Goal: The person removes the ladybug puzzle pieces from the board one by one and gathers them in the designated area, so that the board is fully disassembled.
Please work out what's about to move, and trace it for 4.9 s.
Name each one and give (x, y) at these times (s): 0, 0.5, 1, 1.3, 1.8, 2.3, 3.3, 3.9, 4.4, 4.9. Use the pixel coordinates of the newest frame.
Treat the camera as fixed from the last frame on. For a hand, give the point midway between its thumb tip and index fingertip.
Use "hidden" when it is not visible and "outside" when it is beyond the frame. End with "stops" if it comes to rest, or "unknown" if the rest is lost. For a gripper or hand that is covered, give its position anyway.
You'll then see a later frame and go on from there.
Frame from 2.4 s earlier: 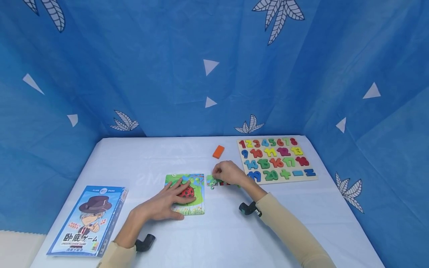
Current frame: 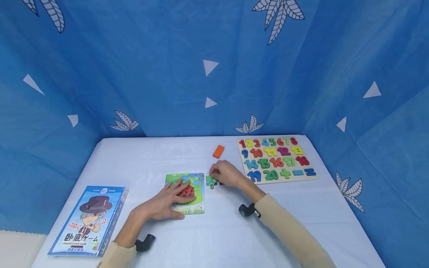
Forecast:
right hand: (210, 178) (199, 192) stops

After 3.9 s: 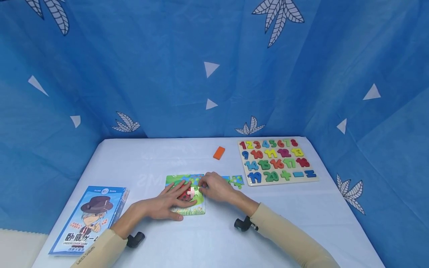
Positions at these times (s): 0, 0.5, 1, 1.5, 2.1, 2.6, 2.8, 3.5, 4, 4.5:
red and lime edge puzzle piece: (196, 191) (196, 191) (195, 191) (196, 191) (210, 188) (231, 191) (231, 191) (236, 191) (238, 192) (239, 193)
right hand: (198, 191) (197, 191) (197, 192) (197, 192) (214, 186) (234, 190) (235, 190) (239, 189) (241, 190) (242, 191)

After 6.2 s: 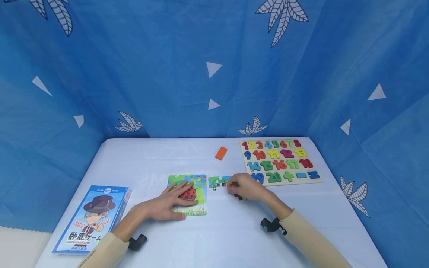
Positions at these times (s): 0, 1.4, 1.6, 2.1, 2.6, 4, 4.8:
red spotted puzzle piece: (188, 194) (188, 194) (188, 194) (187, 191) (187, 190) (190, 187) (212, 186)
left hand: (190, 212) (183, 208) stops
right hand: (227, 192) (186, 192) (185, 192) (185, 193) (186, 192) (190, 184) (212, 180)

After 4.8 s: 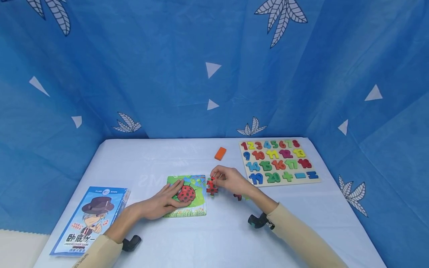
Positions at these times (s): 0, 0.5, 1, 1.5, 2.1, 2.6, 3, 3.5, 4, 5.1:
red spotted puzzle piece: (212, 187) (221, 188) (226, 193) (229, 195) stops
right hand: (211, 181) (221, 182) (225, 185) stops

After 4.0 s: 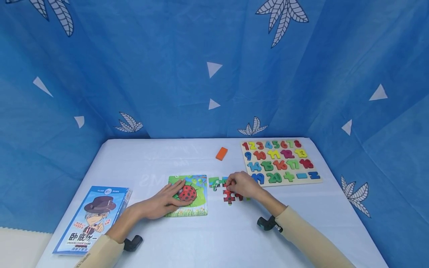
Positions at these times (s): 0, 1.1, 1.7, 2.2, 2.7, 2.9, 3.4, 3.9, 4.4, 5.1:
green ladybug-head puzzle piece: hidden hidden hidden (176, 193) (176, 193) (176, 193) (175, 194) (175, 194) (176, 193) (199, 188)
right hand: (226, 190) (226, 188) (202, 192) (182, 197) (177, 196) (175, 197) (176, 196) (175, 196) (179, 194) (201, 187)

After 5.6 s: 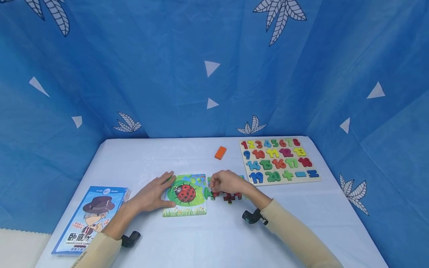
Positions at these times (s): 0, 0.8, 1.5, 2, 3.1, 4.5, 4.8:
right hand: (211, 192) (215, 193) (215, 192) (216, 192) (216, 193) (198, 202) (197, 203)

